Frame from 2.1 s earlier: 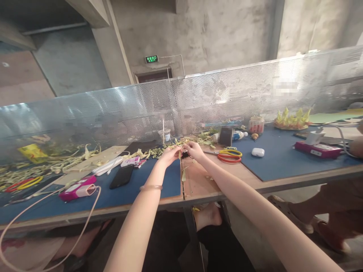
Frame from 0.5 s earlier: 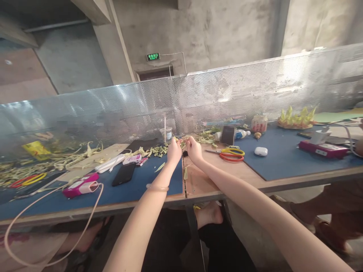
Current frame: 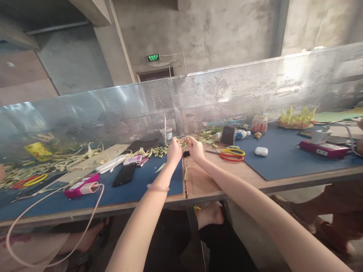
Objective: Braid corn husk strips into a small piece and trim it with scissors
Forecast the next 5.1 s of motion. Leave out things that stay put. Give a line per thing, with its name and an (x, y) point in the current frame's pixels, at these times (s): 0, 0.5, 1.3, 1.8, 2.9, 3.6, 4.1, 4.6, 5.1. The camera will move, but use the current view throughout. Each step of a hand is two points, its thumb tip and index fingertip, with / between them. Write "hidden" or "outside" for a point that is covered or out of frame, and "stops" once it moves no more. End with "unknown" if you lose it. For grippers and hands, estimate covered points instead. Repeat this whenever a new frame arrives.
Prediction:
left hand: (181, 140)/(180, 142) (181, 141)/(182, 142) (189, 146)/(185, 144) (187, 144)/(187, 144) (188, 148)/(189, 146) stops

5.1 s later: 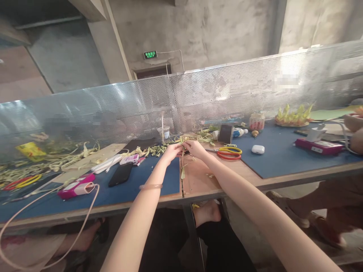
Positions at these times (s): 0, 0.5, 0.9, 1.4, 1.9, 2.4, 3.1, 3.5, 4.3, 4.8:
pale corn husk scrap: (183, 174) (183, 174) (183, 174) (183, 174) (183, 174) (176, 165) hidden hidden hidden hidden
left hand: (183, 146)/(184, 146) (183, 146)/(184, 145) (182, 145)/(183, 144) (177, 137)/(179, 138) (173, 143)/(171, 142) (170, 149)/(167, 148) (167, 144)/(161, 141) (171, 145)/(169, 143) (179, 146)/(178, 144) (185, 147)/(185, 146)
right hand: (183, 144)/(183, 145) (183, 145)/(183, 146) (184, 142)/(183, 144) (188, 137)/(186, 138) (179, 156)/(179, 155) (179, 162)/(180, 163) (187, 152)/(188, 150) (204, 144)/(207, 140) (194, 148)/(194, 146) (183, 143)/(183, 143)

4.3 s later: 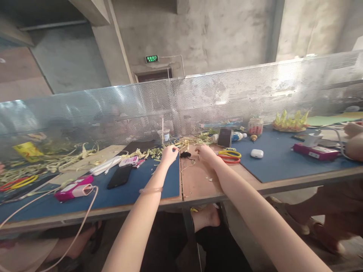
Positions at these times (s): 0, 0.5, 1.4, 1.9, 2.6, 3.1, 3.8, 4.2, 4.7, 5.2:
left hand: (179, 149)/(178, 147) (185, 150)/(186, 149) stops
right hand: (194, 151)/(194, 149) (184, 146)/(183, 145) (184, 148)/(185, 150) (183, 149)/(184, 150) (181, 149)/(182, 149) (183, 151)/(184, 152) stops

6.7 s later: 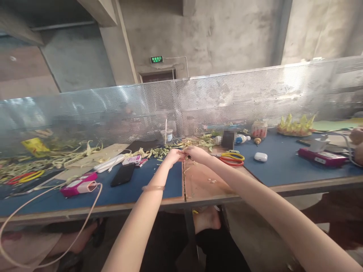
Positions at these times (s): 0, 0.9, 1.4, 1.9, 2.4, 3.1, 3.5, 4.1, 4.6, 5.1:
left hand: (186, 152)/(186, 151) (186, 152)/(188, 152) (185, 151)/(186, 151) (185, 152)/(187, 153) (186, 153)/(188, 153) (186, 151)/(188, 152) (171, 142)/(172, 142) (169, 155)/(169, 155) (172, 151)/(176, 149) (178, 153)/(180, 151)

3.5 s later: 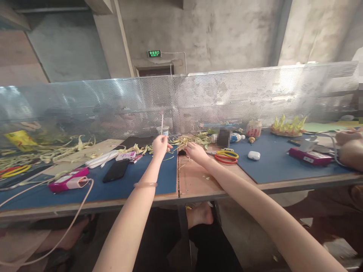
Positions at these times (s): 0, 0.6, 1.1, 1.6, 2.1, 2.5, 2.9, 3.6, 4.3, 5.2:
left hand: (167, 138)/(168, 139) (164, 151)/(165, 151) (168, 148)/(171, 146) (174, 150)/(175, 148) (179, 152)/(180, 148) (180, 148)/(182, 149) (182, 147)/(183, 147) stops
right hand: (184, 152)/(184, 150) (187, 149)/(187, 147) (183, 146)/(185, 147) (183, 146)/(185, 148) (183, 148)/(183, 149) (184, 147)/(185, 148) (185, 146)/(186, 147) stops

